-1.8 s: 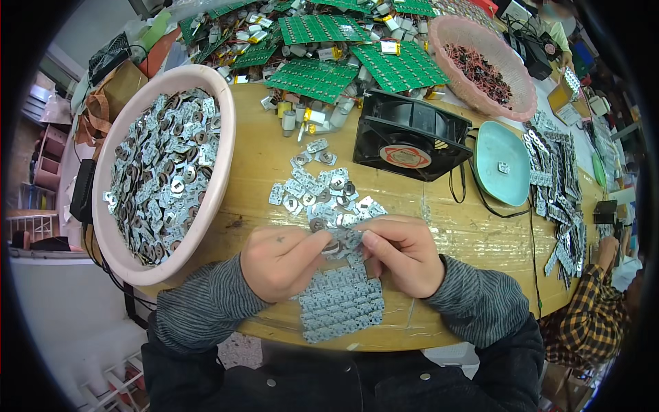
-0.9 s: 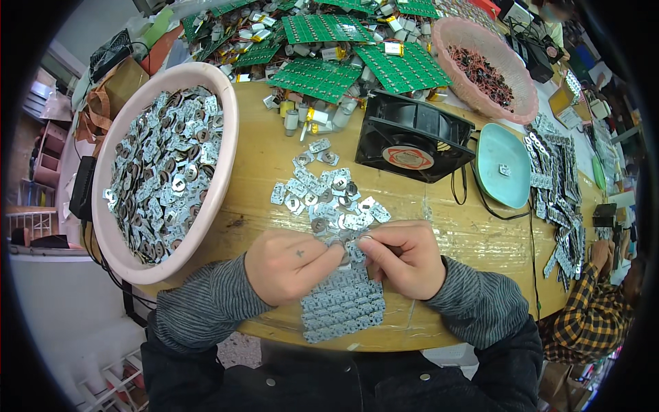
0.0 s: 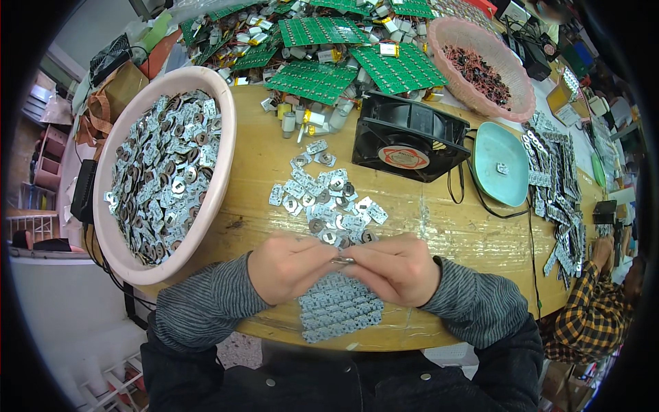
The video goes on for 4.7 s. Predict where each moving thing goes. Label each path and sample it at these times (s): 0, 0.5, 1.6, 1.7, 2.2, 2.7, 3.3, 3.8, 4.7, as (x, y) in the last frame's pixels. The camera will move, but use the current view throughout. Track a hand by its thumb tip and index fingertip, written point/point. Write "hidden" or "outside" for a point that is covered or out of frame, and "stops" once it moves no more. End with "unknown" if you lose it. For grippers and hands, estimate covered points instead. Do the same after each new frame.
small strip of coin-cell circuit boards: (339, 260) (327, 243) (334, 248) (330, 242) (334, 241) (351, 227) hidden hidden hidden
panel of coin-cell circuit boards: (342, 312) (342, 312) (342, 312) (342, 312) (342, 312) (342, 312) (346, 296) (309, 226) (318, 231)
left hand: (328, 265)/(337, 253) (324, 250)/(336, 237) (322, 255)/(331, 246) (324, 248)/(332, 233) (319, 246)/(329, 229) (336, 266)/(329, 234) (335, 313)/(345, 292) (305, 229)/(317, 209) (331, 258)/(328, 223)
right hand: (349, 271)/(347, 255) (361, 241)/(351, 242) (368, 234)/(365, 233) (366, 231)/(363, 227) (360, 251)/(355, 237) (374, 228)/(371, 221) (372, 215)/(369, 209) (377, 208)/(370, 207) (360, 249)/(354, 247)

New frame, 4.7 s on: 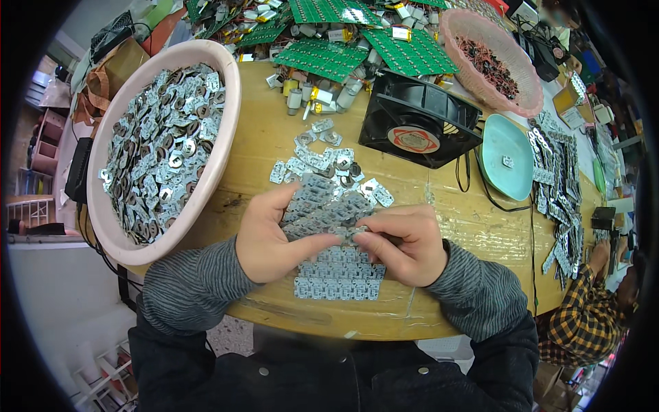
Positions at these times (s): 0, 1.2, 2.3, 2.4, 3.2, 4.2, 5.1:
panel of coin-cell circuit boards: (321, 211) (318, 235) (316, 224) (320, 223) (326, 227) (328, 245) (324, 246)
left hand: (333, 240)/(331, 204) (326, 244)/(332, 231) (329, 243)/(317, 230) (330, 246)/(320, 231) (299, 228)/(325, 207) (312, 250)/(327, 224) (319, 249)/(332, 228)
right hand: (363, 233)/(357, 230) (356, 238)/(347, 242) (350, 247)/(344, 240) (351, 246)/(346, 240) (371, 217)/(368, 221) (371, 214)/(368, 222) (366, 243)/(359, 225)

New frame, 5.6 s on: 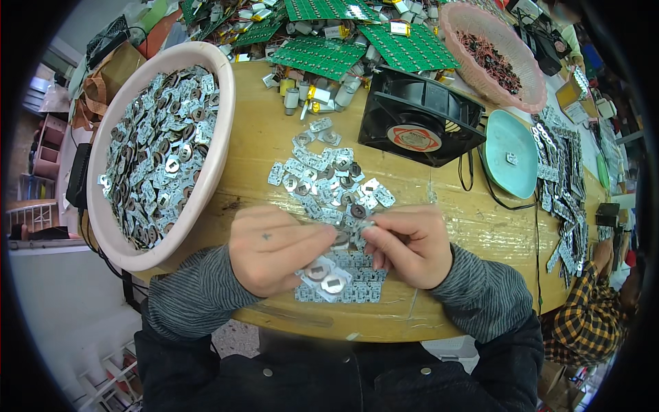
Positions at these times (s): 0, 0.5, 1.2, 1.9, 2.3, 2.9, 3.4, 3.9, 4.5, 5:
panel of coin-cell circuit boards: (329, 264) (333, 268) (333, 276) (329, 250) (327, 253) (317, 262) (319, 271) (322, 266) (319, 246) (331, 266)
left hand: (311, 259)/(328, 230) (301, 262)/(331, 237) (311, 259)/(331, 245) (316, 251)/(328, 219) (318, 253)/(328, 223) (318, 261)/(335, 234) (319, 267)/(334, 245) (323, 270)/(337, 245) (323, 250)/(330, 231) (323, 261)/(338, 233)
right hand: (367, 233)/(366, 238) (363, 241)/(372, 252) (361, 241)/(360, 247) (371, 223)/(366, 216) (366, 223)/(369, 224) (365, 254)/(366, 241) (361, 268)/(361, 250) (356, 263)/(351, 246) (367, 246)/(365, 240) (362, 241)/(366, 256)

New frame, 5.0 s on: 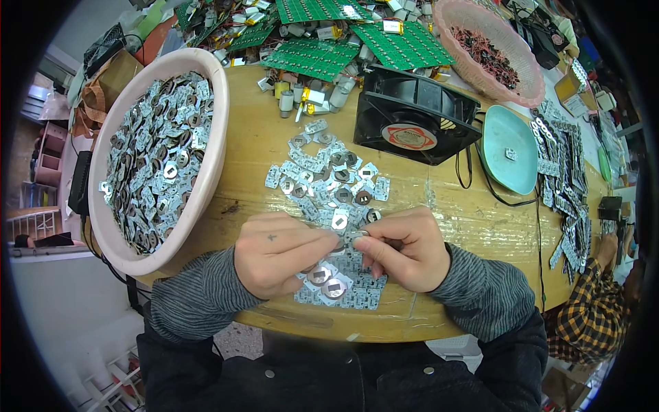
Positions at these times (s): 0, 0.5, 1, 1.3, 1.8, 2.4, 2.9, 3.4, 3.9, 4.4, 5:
panel of coin-cell circuit boards: (329, 268) (327, 273) (331, 285) (330, 280) (328, 282) (320, 270) (318, 260) (323, 277) (326, 267) (313, 252) (324, 272)
left hand: (321, 263)/(335, 235) (322, 271)/(334, 239) (300, 279)/(334, 249) (303, 275)/(335, 246) (326, 277)/(338, 255) (313, 265)/(328, 242) (315, 255)/(331, 231) (311, 264)/(332, 244) (318, 263)/(333, 239) (316, 247)/(324, 224) (303, 263)/(325, 236)
right hand: (359, 242)/(364, 257) (358, 242)/(366, 258) (359, 248)/(357, 254) (358, 244)/(349, 231) (358, 248)/(354, 234) (363, 244)/(366, 232) (363, 244)/(360, 230) (358, 257)/(356, 246) (355, 258)/(350, 240) (364, 239)/(357, 221) (358, 239)/(351, 237)

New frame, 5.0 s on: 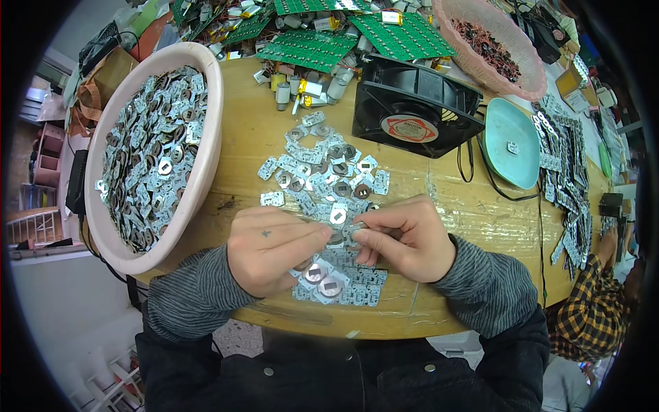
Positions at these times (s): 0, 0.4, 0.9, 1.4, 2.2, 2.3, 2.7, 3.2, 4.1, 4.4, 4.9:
panel of coin-cell circuit boards: (322, 268) (323, 282) (312, 271) (314, 275) (318, 259) (308, 253) (308, 273) (319, 259) (319, 279) (318, 263) (314, 259)
left hand: (302, 259)/(323, 231) (305, 260)/(327, 240) (299, 252)/(317, 225) (314, 262)/(328, 237) (319, 255)/(329, 226) (315, 249)/(327, 221) (315, 251)/(327, 228) (306, 248)/(326, 220) (303, 264)/(329, 237) (309, 254)/(326, 222) (315, 251)/(326, 224)
right hand: (358, 234)/(351, 232) (356, 236)/(349, 233) (364, 226)/(359, 213) (354, 252)/(344, 233) (367, 249)/(345, 230) (367, 245)/(351, 225) (378, 248)/(361, 226) (361, 228)/(350, 225) (360, 238)/(349, 234) (361, 217)/(356, 210) (359, 244)/(344, 227)

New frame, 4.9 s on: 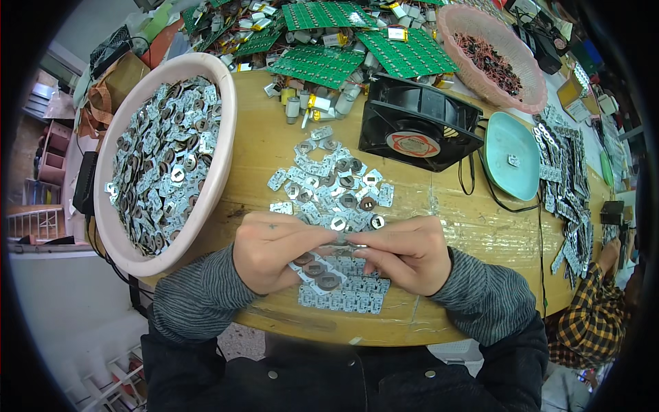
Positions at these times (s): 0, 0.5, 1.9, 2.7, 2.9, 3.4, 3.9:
panel of coin-cell circuit boards: (320, 267) (325, 280) (323, 272) (327, 278) (328, 289) (318, 259) (321, 272)
left hand: (320, 259)/(332, 234) (321, 271)/(339, 244) (314, 260)/(332, 228) (307, 264)/(336, 235) (310, 264)/(339, 239) (324, 241)/(330, 222) (330, 260)/(338, 237)
right hand: (364, 253)/(349, 236) (358, 260)/(349, 243) (360, 234)/(355, 236) (360, 243)/(354, 241) (361, 241)/(355, 239) (371, 224)/(362, 212) (357, 253)/(348, 241)

